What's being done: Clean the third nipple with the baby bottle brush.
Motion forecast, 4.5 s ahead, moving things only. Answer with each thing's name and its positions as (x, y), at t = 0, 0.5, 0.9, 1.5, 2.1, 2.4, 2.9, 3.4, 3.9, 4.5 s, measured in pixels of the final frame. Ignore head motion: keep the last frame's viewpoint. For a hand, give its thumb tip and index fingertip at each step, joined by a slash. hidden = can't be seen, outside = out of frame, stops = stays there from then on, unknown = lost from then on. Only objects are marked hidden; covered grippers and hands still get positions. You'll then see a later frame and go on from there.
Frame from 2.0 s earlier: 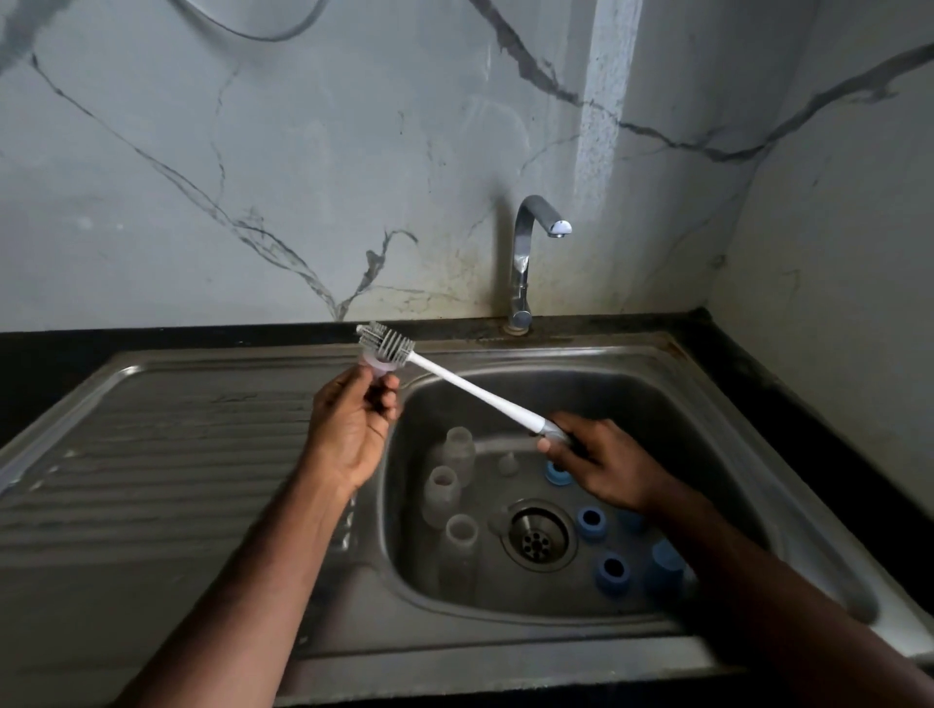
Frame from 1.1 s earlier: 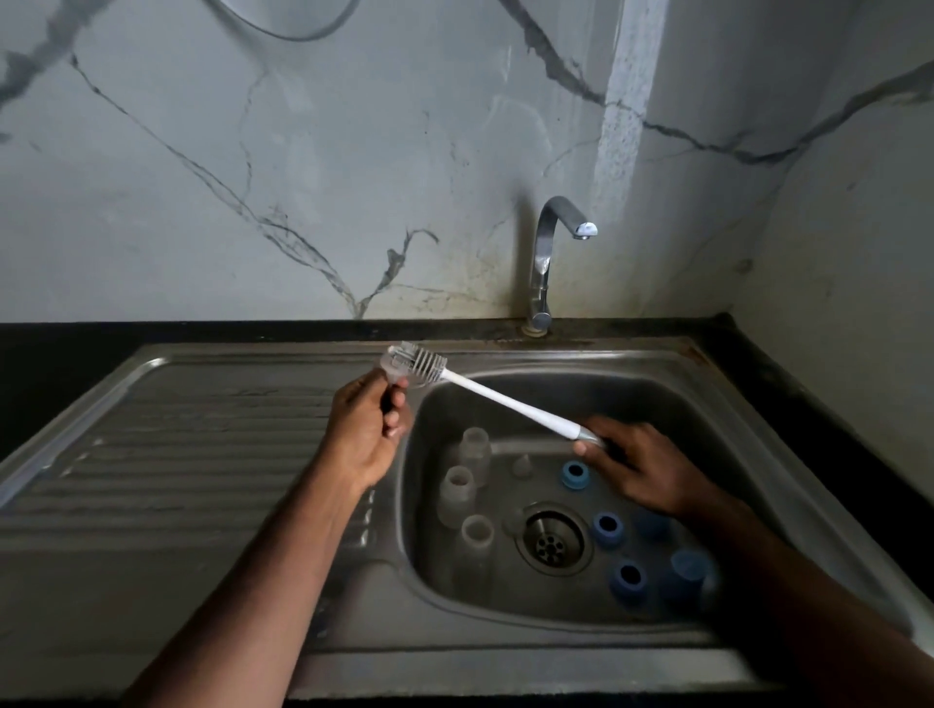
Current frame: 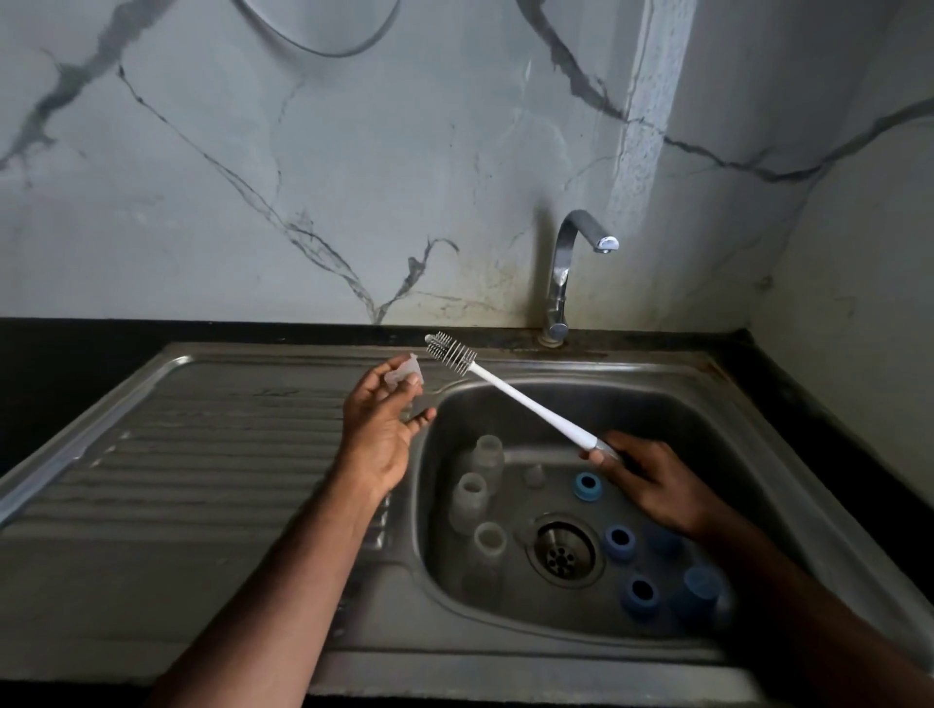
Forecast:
white and grey bottle brush: (539, 410) (529, 415) (528, 409) (548, 418) (558, 405) (551, 405) (556, 389) (540, 416) (529, 415) (545, 406)
clear silicone nipple: (406, 374) (453, 389) (465, 393) (443, 384) (436, 383) (435, 379) (447, 395) (419, 372) (446, 384) (440, 382)
left hand: (420, 384)/(411, 361) (463, 400)/(459, 394) (467, 406)/(473, 402) (449, 398)/(455, 398) (444, 394)/(451, 392) (442, 393)/(449, 394) (450, 405)/(454, 380) (421, 379)/(416, 368) (442, 385)/(449, 385) (438, 387)/(440, 374)
right hand: (591, 452)/(581, 457) (581, 453)/(578, 462) (579, 453)/(582, 462) (602, 452)/(597, 451) (612, 448)/(602, 440) (606, 450)/(599, 442) (606, 439)/(602, 443) (593, 453)/(588, 453) (579, 453)/(578, 462) (595, 448)/(592, 455)

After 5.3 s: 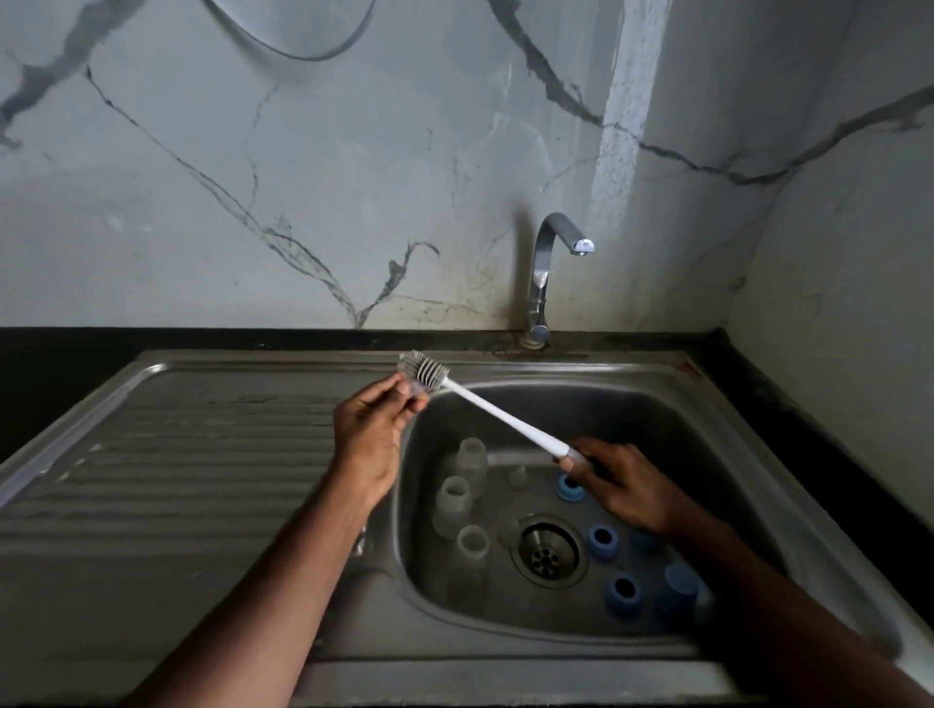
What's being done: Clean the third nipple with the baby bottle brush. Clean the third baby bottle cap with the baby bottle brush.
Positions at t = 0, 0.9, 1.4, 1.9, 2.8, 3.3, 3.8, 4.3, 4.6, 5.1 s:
white and grey bottle brush: (512, 422) (518, 408) (525, 413) (594, 454) (618, 454) (637, 440) (633, 435) (573, 447) (575, 437) (561, 438)
clear silicone nipple: (410, 371) (420, 378) (435, 386) (538, 503) hidden hidden hidden (536, 592) stops
blue bottle screw ring: (623, 593) (623, 593) (623, 593) (623, 593) (623, 593) (623, 593) (591, 469) (451, 411) (455, 409) (441, 398)
left hand: (407, 388)/(408, 375) (418, 388)/(417, 374) (437, 401)/(430, 381) (548, 513)/(541, 491) (530, 590)/(556, 573) (609, 591)/(628, 556) (596, 486)/(590, 462) (453, 415)/(458, 399) (453, 413)/(463, 392) (441, 405)/(451, 379)
right hand: (564, 455)/(556, 459) (569, 448)/(560, 451) (581, 446)/(577, 458) (640, 483)/(647, 494) (661, 485)/(663, 494) (677, 476)/(683, 492) (676, 471)/(676, 485) (648, 473)/(637, 446) (646, 471)/(643, 446) (632, 472)/(631, 458)

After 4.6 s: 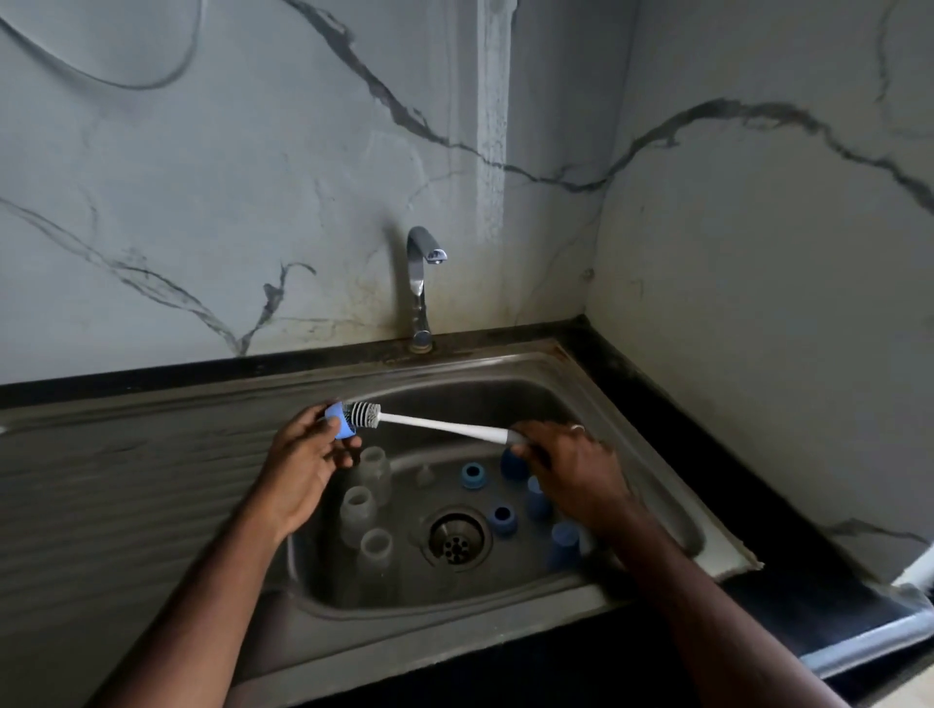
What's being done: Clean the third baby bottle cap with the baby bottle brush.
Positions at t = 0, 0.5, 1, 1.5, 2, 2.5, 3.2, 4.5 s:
white and grey bottle brush: (455, 428) (441, 431) (435, 431) (434, 437) (427, 454) (421, 437) (430, 462) (429, 425)
blue bottle screw ring: (340, 420) (323, 413) (314, 408) (317, 422) (310, 437) (302, 417) (306, 451) (310, 412)
left hand: (339, 425)/(346, 403) (324, 418)/(331, 393) (319, 409)/(325, 389) (313, 414)/(326, 410) (314, 423)/(320, 431) (285, 397)/(323, 413) (312, 454)/(328, 433) (301, 405)/(316, 403)
right hand: (515, 446)/(514, 426) (500, 449)/(505, 438) (496, 451)/(498, 438) (497, 451)/(496, 423) (491, 466)/(490, 435) (490, 457)/(488, 434) (496, 469)/(494, 440) (498, 448)/(496, 423)

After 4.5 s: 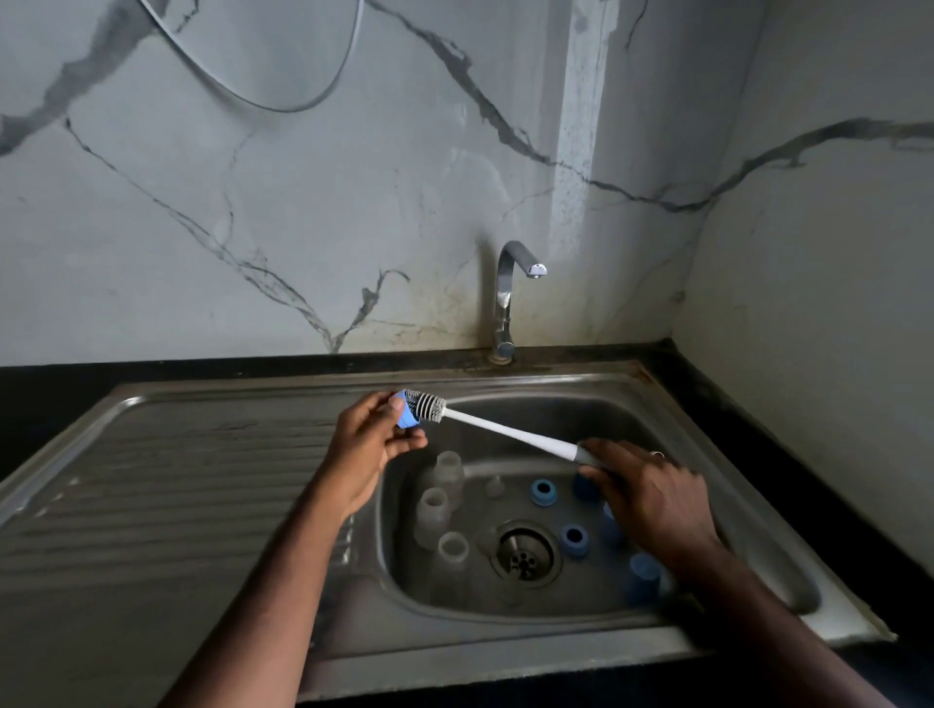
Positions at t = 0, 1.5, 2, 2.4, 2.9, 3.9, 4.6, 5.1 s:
blue bottle screw ring: (404, 410) (406, 407) (364, 390) (389, 392) (427, 407) (396, 397) (421, 398) (396, 388)
left hand: (397, 403)/(410, 402) (412, 409)/(417, 399) (379, 402)/(366, 382) (409, 410)/(393, 380) (441, 427)/(419, 391) (414, 404)/(391, 390) (428, 413)/(412, 380) (408, 399)/(390, 377)
right hand: (590, 466)/(585, 441) (587, 468)/(581, 442) (590, 466)/(582, 446) (592, 467)/(586, 449) (578, 463)/(574, 452) (576, 470)/(574, 455) (577, 463)/(571, 461) (584, 467)/(577, 465)

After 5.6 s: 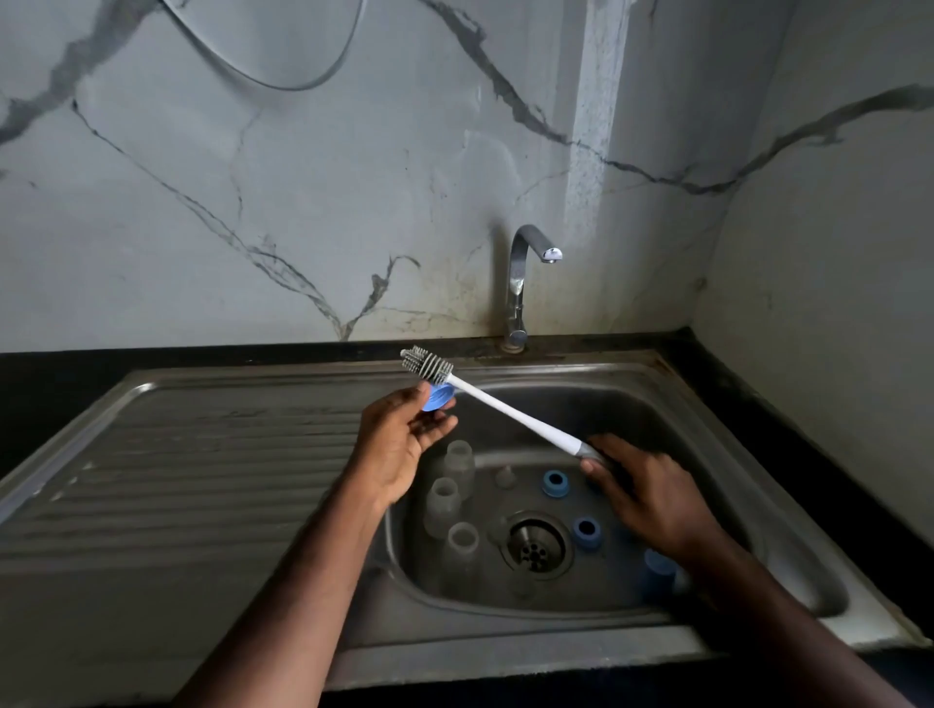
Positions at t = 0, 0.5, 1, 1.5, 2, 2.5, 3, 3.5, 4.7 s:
blue bottle screw ring: (436, 396) (399, 383) (397, 386) (417, 386) (429, 395) (408, 378) (437, 388) (434, 389) (450, 392)
left hand: (425, 388)/(439, 392) (416, 396)/(398, 378) (394, 378)/(403, 381) (430, 404)/(413, 377) (442, 415)/(425, 379) (420, 388)/(415, 366) (447, 399)/(443, 371) (442, 400)/(438, 373) (454, 397)/(455, 384)

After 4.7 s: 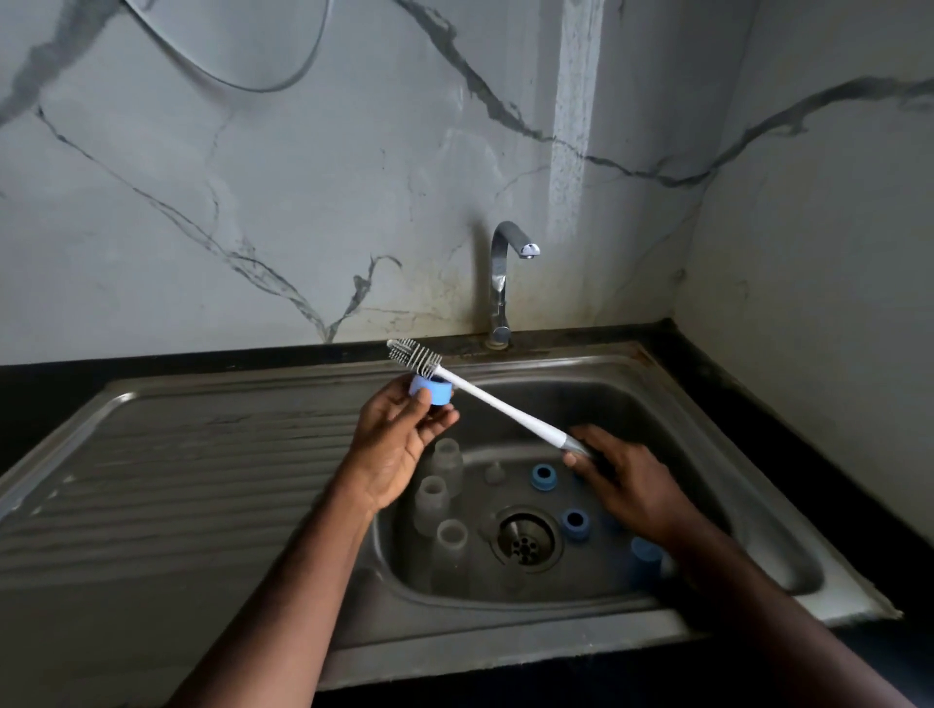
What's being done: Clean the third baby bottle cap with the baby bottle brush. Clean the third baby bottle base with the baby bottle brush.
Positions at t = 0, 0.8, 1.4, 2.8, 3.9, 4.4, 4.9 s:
white and grey bottle brush: (509, 410) (616, 433) (624, 421) (527, 402) (512, 411) (514, 408) (525, 405)
blue bottle screw ring: (430, 390) (588, 527) (583, 575) stops
tall light blue bottle cap: (645, 561) (645, 561) (645, 561) (410, 408) (402, 416) (407, 407) (392, 400)
left hand: (434, 394)/(437, 382) (572, 535)/(588, 512) (606, 557)/(613, 514) (393, 406)/(400, 403) (389, 396)/(392, 389) (380, 397)/(393, 383) (380, 395)/(389, 378)
right hand: (570, 455)/(568, 440) (671, 458)/(678, 444) (681, 457)/(695, 448) (608, 418)/(606, 392) (595, 420)/(599, 396) (597, 423)/(600, 399) (595, 426)/(597, 404)

